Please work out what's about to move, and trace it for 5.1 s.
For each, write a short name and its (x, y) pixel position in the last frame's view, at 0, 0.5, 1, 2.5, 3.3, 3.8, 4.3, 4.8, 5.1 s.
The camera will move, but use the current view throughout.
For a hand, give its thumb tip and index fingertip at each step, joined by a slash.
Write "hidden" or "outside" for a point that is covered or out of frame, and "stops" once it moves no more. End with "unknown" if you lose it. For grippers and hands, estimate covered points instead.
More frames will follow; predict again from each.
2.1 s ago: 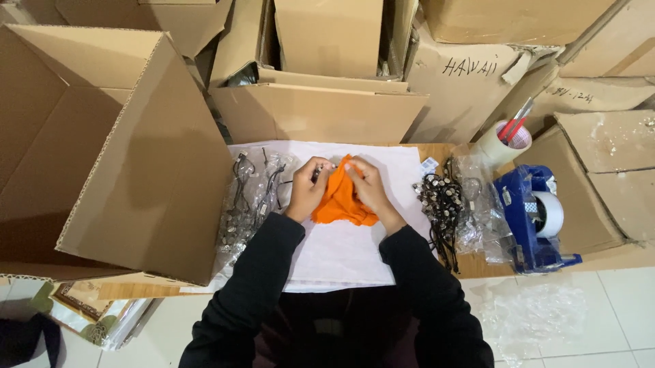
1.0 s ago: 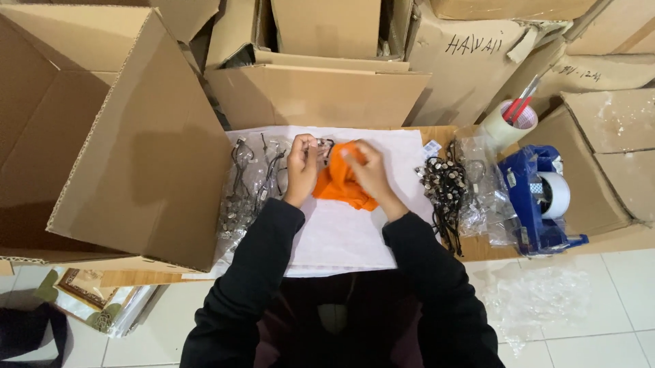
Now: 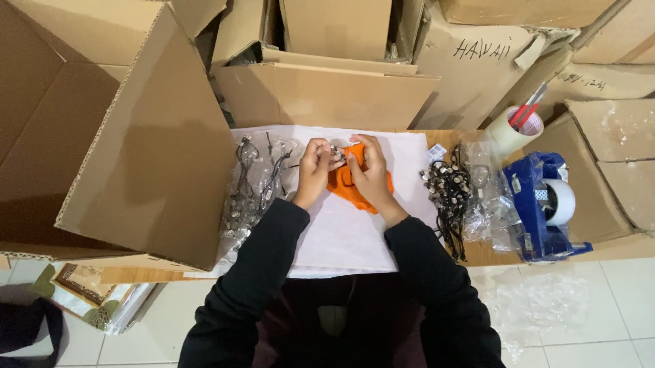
left hand: (326, 148)/(329, 148) (323, 150)/(326, 148) (324, 147)/(327, 147) (337, 151)/(336, 147) (341, 157)/(342, 152) stops
right hand: (350, 156)/(353, 137) (336, 166)/(331, 158) (337, 161)/(336, 156) (349, 152)/(350, 148) (348, 152)/(353, 150) (346, 156)/(345, 149) (348, 150)/(345, 145) (357, 147)/(353, 145) (349, 150)/(346, 144)

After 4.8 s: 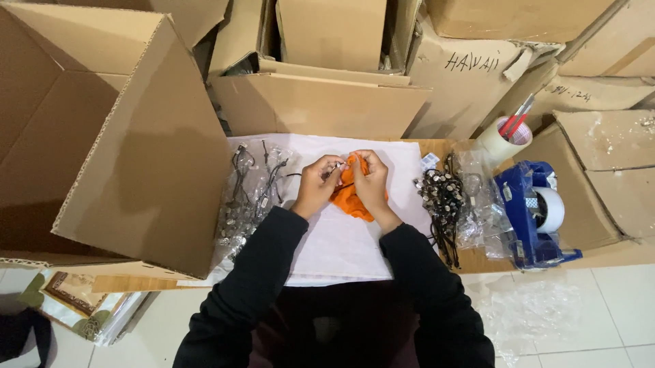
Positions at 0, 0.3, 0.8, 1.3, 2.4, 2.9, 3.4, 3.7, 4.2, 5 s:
orange cloth: (349, 195) (347, 198) (347, 192) (345, 195) (351, 191) (349, 190) (359, 187) (364, 184) (346, 191) (348, 191)
black cord bracelet with metal beads: (334, 169) (331, 168) (330, 160) (328, 169) (335, 162) (322, 160) (316, 154) (326, 161) (319, 166) (318, 162)
left hand: (340, 169)/(344, 162) (338, 168)/(341, 162) (330, 159)/(331, 155) (331, 166)/(335, 158) (336, 162)/(336, 159) (333, 160)/(334, 155) (318, 153)/(321, 149) (325, 156)/(326, 151) stops
right hand: (354, 157)/(351, 155) (346, 160)/(344, 155) (350, 162)/(353, 150) (336, 165)/(333, 159) (353, 154)/(351, 152) (357, 152)/(357, 156) (391, 144)/(392, 146) (407, 142)/(405, 147) (339, 167)/(335, 156) (338, 167)/(337, 176)

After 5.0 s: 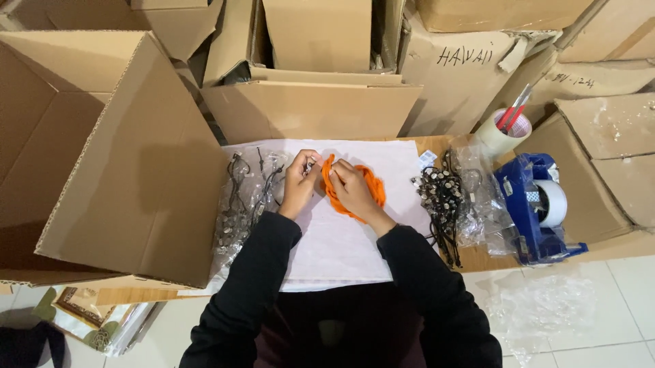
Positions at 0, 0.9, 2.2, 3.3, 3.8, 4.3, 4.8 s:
black cord bracelet with metal beads: (310, 166) (274, 153) (273, 156) (310, 171) (319, 173) (304, 160) (280, 154)
left hand: (318, 163)/(320, 157) (270, 147)/(262, 143) (265, 150)/(256, 149) (317, 166)/(316, 162) (322, 173)/(328, 166) (298, 159)/(293, 151) (270, 152)/(261, 146)
right hand: (331, 170)/(330, 178) (335, 173)/(339, 186) (352, 162)/(356, 180) (325, 177)/(329, 182) (337, 174)/(338, 180) (344, 171)/(343, 178) (350, 162)/(344, 159)

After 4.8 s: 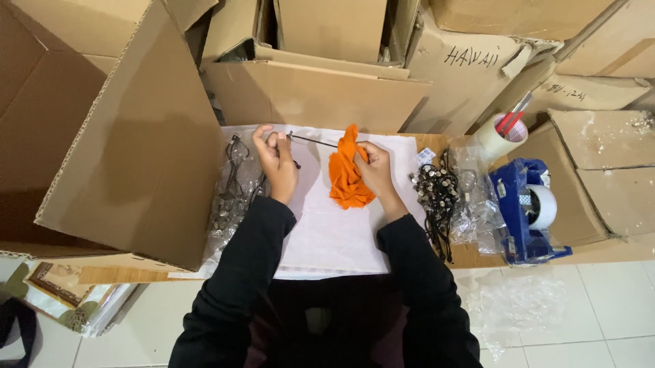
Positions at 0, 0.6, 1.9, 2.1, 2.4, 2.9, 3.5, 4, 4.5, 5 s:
orange cloth: (348, 174) (356, 167) (342, 183) (343, 187) (345, 186) (355, 178) (347, 186) (349, 189) (342, 188) (341, 185)
black cord bracelet with metal beads: (288, 138) (275, 134) (321, 156) (309, 145) (282, 133) (299, 134) (326, 158) (315, 147) (279, 137) (272, 136)
left hand: (278, 135)/(270, 128) (268, 134)/(259, 126) (327, 154)/(326, 144) (314, 145)/(306, 135) (281, 132)/(264, 126) (291, 132)/(283, 127) (332, 156)/(331, 146) (315, 147)/(304, 134) (275, 135)/(260, 131) (267, 135)/(254, 132)
right hand: (356, 152)/(351, 148) (377, 139)/(373, 135) (339, 165)/(329, 151) (339, 168)/(327, 159) (343, 167)/(335, 171) (353, 149)/(357, 145) (344, 163)/(341, 158) (341, 162)/(340, 172) (340, 163)/(340, 170) (339, 160)/(339, 154)

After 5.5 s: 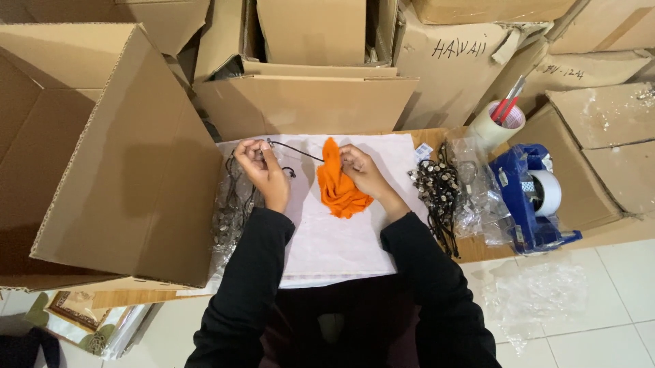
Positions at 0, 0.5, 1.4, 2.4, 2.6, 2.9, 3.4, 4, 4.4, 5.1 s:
black cord bracelet with metal beads: (268, 145) (273, 145) (272, 146) (268, 145) (267, 145) (266, 146) (270, 146) (272, 146) (278, 148) (313, 162)
left hand: (262, 145)/(250, 143) (267, 146)/(257, 144) (266, 146)/(255, 144) (261, 147)/(251, 145) (261, 146)/(252, 144) (260, 146)/(250, 144) (264, 147)/(254, 144) (266, 147)/(256, 144) (271, 147)/(262, 143) (317, 157)/(312, 152)
right hand: (338, 165)/(333, 156) (331, 170)/(330, 164) (333, 165)/(327, 165) (330, 174)/(329, 173) (331, 167)/(331, 172) (332, 172)/(328, 167) (340, 156)/(342, 164) (349, 149)/(351, 164) (366, 143)/(359, 138) (332, 166)/(328, 169)

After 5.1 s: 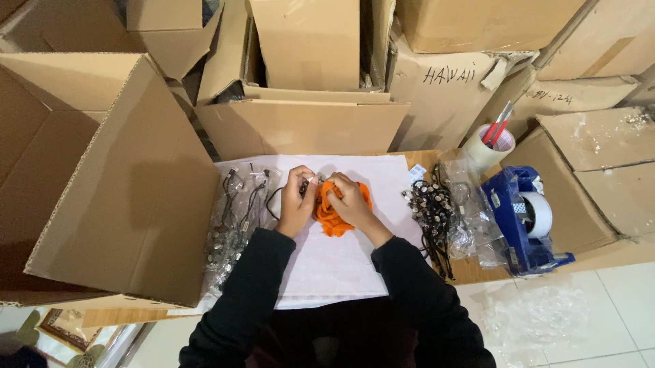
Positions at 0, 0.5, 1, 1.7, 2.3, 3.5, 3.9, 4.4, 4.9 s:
orange cloth: (333, 212) (333, 214) (333, 214) (333, 217) (335, 212) (349, 194) (330, 204) (330, 206) (335, 209)
black cord bracelet with metal beads: (310, 183) (311, 184) (303, 177) (291, 173) (279, 169) (295, 170) (308, 188) (292, 173) (267, 167)
left hand: (314, 178)/(310, 173) (313, 179)/(308, 174) (301, 175)/(294, 169) (285, 171)/(274, 166) (272, 168)/(263, 166) (292, 171)/(286, 163) (315, 179)/(313, 172) (291, 174)/(282, 167) (260, 167)/(251, 167)
right hand: (329, 187)/(325, 190) (328, 195)/(329, 199) (328, 196)/(325, 200) (334, 198)/(327, 193) (337, 182)/(331, 191) (377, 160)/(373, 147) (332, 182)/(327, 163) (331, 188)/(330, 174) (327, 189)/(328, 179)

